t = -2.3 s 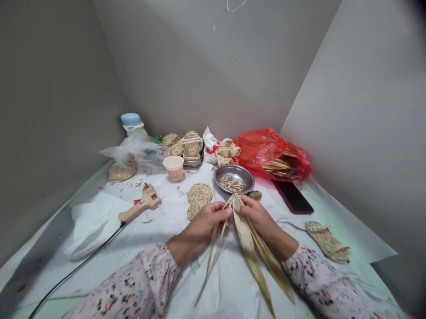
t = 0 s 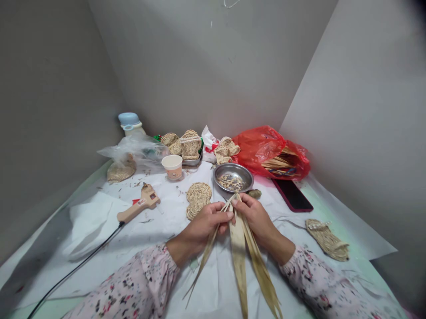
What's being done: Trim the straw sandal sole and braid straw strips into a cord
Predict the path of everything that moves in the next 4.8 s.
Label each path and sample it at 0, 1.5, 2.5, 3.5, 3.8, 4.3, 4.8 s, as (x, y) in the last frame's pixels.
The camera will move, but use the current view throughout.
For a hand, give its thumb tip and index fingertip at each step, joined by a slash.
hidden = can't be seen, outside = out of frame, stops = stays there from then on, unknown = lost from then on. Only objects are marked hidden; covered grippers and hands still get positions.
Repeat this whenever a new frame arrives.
bunch of pale straw leaf strips: (238, 232) (247, 231) (238, 231) (235, 230) stops
left hand: (236, 215)/(233, 219) (230, 206)/(237, 214) (235, 211)/(230, 217) stops
right hand: (233, 201)/(234, 206) (233, 206)/(234, 208) (233, 213)/(225, 200) (232, 213)/(227, 203) (232, 214)/(228, 205) stops

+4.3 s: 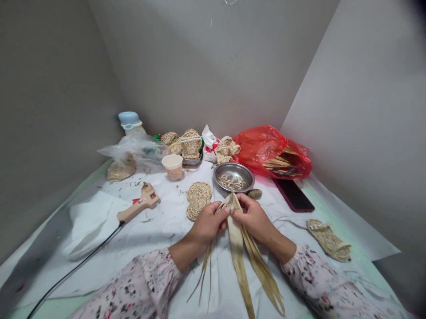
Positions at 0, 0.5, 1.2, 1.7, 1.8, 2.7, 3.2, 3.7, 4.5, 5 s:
bunch of pale straw leaf strips: (235, 231) (234, 233) (235, 232) (239, 231) (240, 228) (270, 201) (245, 233) (246, 228) (238, 233) (237, 233)
left hand: (232, 208)/(228, 216) (233, 209)/(229, 218) (231, 207)/(228, 213) (239, 213)/(236, 220) (240, 216)/(237, 221) (242, 233)/(242, 234) (236, 211)/(238, 220) (233, 207)/(229, 213) (235, 209)/(228, 216) (233, 210)/(229, 217)
right hand: (232, 214)/(228, 204) (231, 215)/(227, 206) (231, 213)/(229, 206) (235, 199)/(232, 201) (238, 195)/(236, 199) (276, 173)/(276, 182) (231, 202)/(229, 203) (238, 209)/(231, 195) (233, 212)/(229, 198) (233, 213)/(228, 201)

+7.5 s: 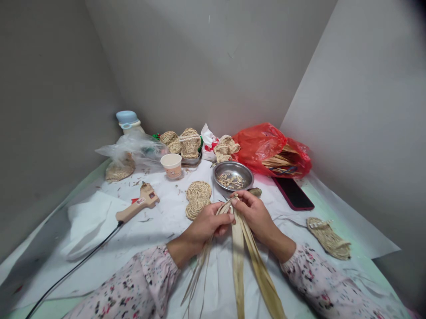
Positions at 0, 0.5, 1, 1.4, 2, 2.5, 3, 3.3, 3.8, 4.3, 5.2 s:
bunch of pale straw leaf strips: (238, 229) (244, 216) (257, 207) (263, 203) (264, 203) (271, 205) (245, 231) (239, 233) stops
left hand: (236, 217)/(232, 218) (243, 233)/(237, 228) (244, 254)/(243, 243) (243, 256)/(242, 243) (242, 261)/(241, 252) (245, 267)/(245, 258) (225, 198)/(239, 212) (238, 215)/(235, 213) (236, 207)/(230, 213) (236, 210)/(228, 218) (234, 212)/(229, 216)
right hand: (232, 201)/(232, 198) (245, 188)/(244, 187) (261, 180)/(259, 183) (268, 177)/(266, 179) (268, 177)/(266, 176) (267, 175)/(266, 179) (236, 205)/(232, 199) (233, 206)/(229, 199) (235, 213)/(228, 196) (236, 216)/(227, 199) (231, 215)/(225, 203)

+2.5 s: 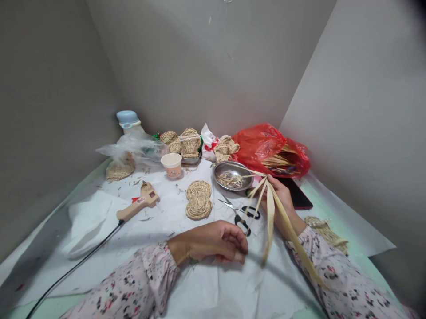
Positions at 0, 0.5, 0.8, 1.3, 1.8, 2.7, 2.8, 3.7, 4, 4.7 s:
bunch of pale straw leaf strips: (270, 204) (244, 229) (239, 231) (238, 229) (237, 230) (236, 231) (235, 231) (238, 228) (239, 221) (263, 196)
left hand: (244, 264)/(245, 256) (224, 197)/(238, 211) (238, 213)/(235, 212) (235, 206)/(229, 212) (236, 209)/(228, 217) (233, 211)/(229, 214) (232, 210)/(227, 214) (235, 219)/(233, 219) (238, 223)/(236, 224) (240, 232)/(241, 226)
right hand: (266, 174)/(265, 179) (235, 203)/(231, 199) (233, 205)/(228, 198) (234, 212)/(227, 195) (236, 215)/(227, 198) (231, 214)/(225, 202) (231, 213)/(226, 202) (232, 199)/(230, 196) (239, 191)/(237, 189) (270, 175)/(268, 180)

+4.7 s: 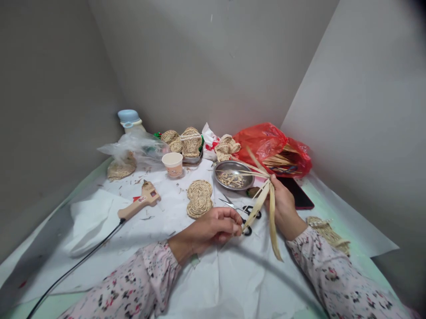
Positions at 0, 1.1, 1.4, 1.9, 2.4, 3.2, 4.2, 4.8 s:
bunch of pale straw leaf strips: (264, 196) (239, 227) (240, 225) (237, 226) (237, 229) (236, 229) (238, 222) (261, 198)
left hand: (241, 232)/(242, 226) (235, 207)/(232, 210) (233, 204)/(227, 211) (233, 205)/(227, 213) (233, 207)/(228, 215) (232, 209)/(227, 210) (241, 216)/(238, 221) (244, 226)/(239, 228)
right hand: (271, 175)/(269, 179) (234, 205)/(229, 190) (235, 205)/(230, 191) (234, 206)/(228, 194) (232, 211)/(227, 194) (231, 211)/(226, 197) (238, 192)/(236, 196) (264, 176)/(262, 183)

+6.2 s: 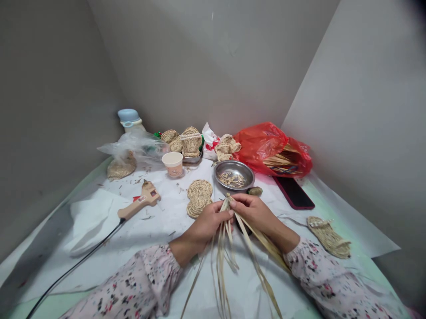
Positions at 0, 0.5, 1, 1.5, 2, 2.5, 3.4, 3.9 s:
bunch of pale straw leaf strips: (240, 227) (233, 229) (235, 228) (235, 229) (231, 224) (226, 222) (230, 224) (230, 226)
left hand: (239, 212)/(234, 214) (235, 206)/(228, 213) (232, 207)/(226, 213) (234, 207)/(226, 216) (232, 200)/(226, 206) (227, 199)/(221, 205) (230, 199)/(223, 210) (229, 200)/(225, 205)
right hand: (231, 202)/(225, 203) (233, 201)/(226, 199) (234, 210)/(227, 203) (235, 212)/(227, 203) (227, 205)/(223, 196) stops

